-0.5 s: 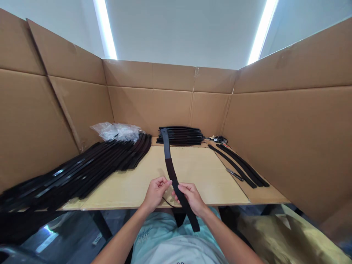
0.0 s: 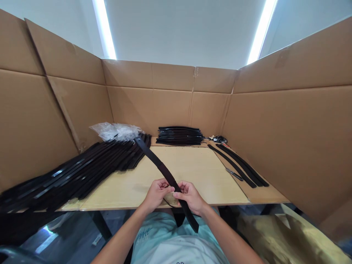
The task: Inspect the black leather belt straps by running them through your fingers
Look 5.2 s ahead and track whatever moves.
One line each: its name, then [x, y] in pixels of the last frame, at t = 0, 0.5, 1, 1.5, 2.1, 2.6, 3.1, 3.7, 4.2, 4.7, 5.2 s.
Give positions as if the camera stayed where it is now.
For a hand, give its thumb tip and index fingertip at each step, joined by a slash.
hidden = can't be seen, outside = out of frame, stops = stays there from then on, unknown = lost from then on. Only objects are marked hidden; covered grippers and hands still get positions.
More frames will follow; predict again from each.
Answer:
left hand: [177, 188]/[175, 187] [177, 189]/[174, 190] [174, 184]/[168, 189] [175, 187]/[170, 191] [176, 184]/[168, 190] [176, 187]/[174, 186] [174, 182]/[168, 189] [174, 183]/[167, 190] [175, 185]/[169, 186] stops
right hand: [173, 196]/[175, 191] [178, 182]/[178, 190] [179, 184]/[181, 189] [174, 199]/[177, 194] [177, 186]/[180, 188] [174, 193]/[175, 187] [179, 185]/[178, 186] [176, 190]/[180, 189] [177, 189]/[175, 183] [174, 197]/[178, 189] [178, 186]/[179, 186]

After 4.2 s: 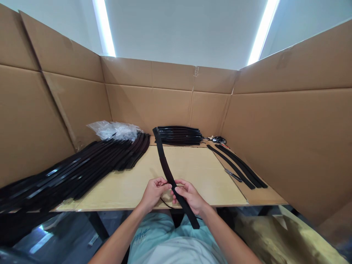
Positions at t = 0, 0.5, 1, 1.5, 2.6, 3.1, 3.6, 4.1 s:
right hand: [176, 190]/[174, 184] [172, 199]/[177, 190] [176, 187]/[177, 187] [172, 199]/[175, 193] [177, 184]/[178, 189] [171, 197]/[174, 192] [176, 186]/[177, 188] [172, 197]/[171, 193]

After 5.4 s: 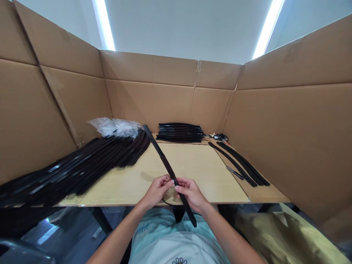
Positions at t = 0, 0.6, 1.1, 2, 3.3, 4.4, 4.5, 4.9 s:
right hand: [174, 189]/[173, 181] [179, 180]/[180, 184] [172, 196]/[174, 187] [177, 188]/[175, 180] [172, 196]/[176, 187] [175, 188]/[179, 184] [174, 191]/[178, 182] [172, 188]/[177, 178]

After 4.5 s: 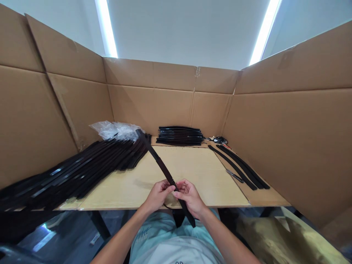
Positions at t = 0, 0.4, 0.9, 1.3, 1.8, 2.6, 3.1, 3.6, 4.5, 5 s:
black leather belt strap: [171, 180] [174, 182] [180, 190] [181, 190] [181, 190] [181, 189] [182, 189] [182, 190] [183, 191] [177, 189]
left hand: [177, 186]/[175, 189] [176, 187]/[171, 196] [180, 200]/[168, 203] [180, 200]/[168, 203] [179, 202]/[167, 204] [179, 201]/[167, 202] [178, 202]/[167, 203] [178, 203]/[167, 204] [179, 204]/[167, 204] [178, 195]/[168, 200]
right hand: [174, 194]/[178, 185] [172, 191]/[177, 181] [179, 183]/[181, 180] [181, 185]/[183, 176] [181, 185]/[181, 180] [183, 180]/[182, 177] [183, 181]/[184, 175] [185, 179]/[185, 175] [187, 176]/[188, 174] [182, 184]/[183, 169]

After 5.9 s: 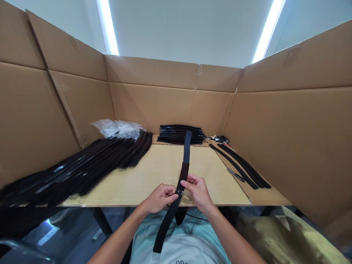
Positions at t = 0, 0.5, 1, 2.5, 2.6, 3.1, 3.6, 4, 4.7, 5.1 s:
black leather belt strap: [181, 186] [180, 186] [180, 184] [174, 179] stops
left hand: [179, 196]/[169, 199] [180, 195]/[170, 199] [180, 195]/[171, 199] [175, 182]/[169, 191] [175, 182]/[169, 191] [175, 182]/[171, 190] [176, 183]/[172, 191] [176, 187]/[171, 192] stops
right hand: [180, 182]/[181, 179] [180, 182]/[180, 181] [180, 182]/[181, 182] [174, 202]/[178, 194] [174, 201]/[178, 194] [174, 201]/[178, 192] [176, 196]/[184, 192] [177, 195]/[182, 199] stops

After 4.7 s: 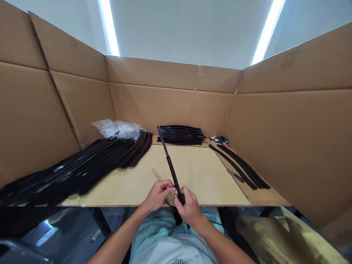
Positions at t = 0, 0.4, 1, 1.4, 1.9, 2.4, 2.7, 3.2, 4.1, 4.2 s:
black leather belt strap: [175, 181] [175, 180] [175, 180] [175, 181] [172, 181] [173, 179] [173, 177] [169, 178] [171, 181] [171, 181]
right hand: [176, 195]/[177, 199] [177, 195]/[178, 199] [176, 194]/[177, 197] [175, 194]/[177, 193] [173, 194]/[178, 194] [172, 198]/[181, 193] [177, 191]/[182, 191] [175, 194]/[177, 183] [177, 184]/[174, 194] [176, 183]/[175, 193]

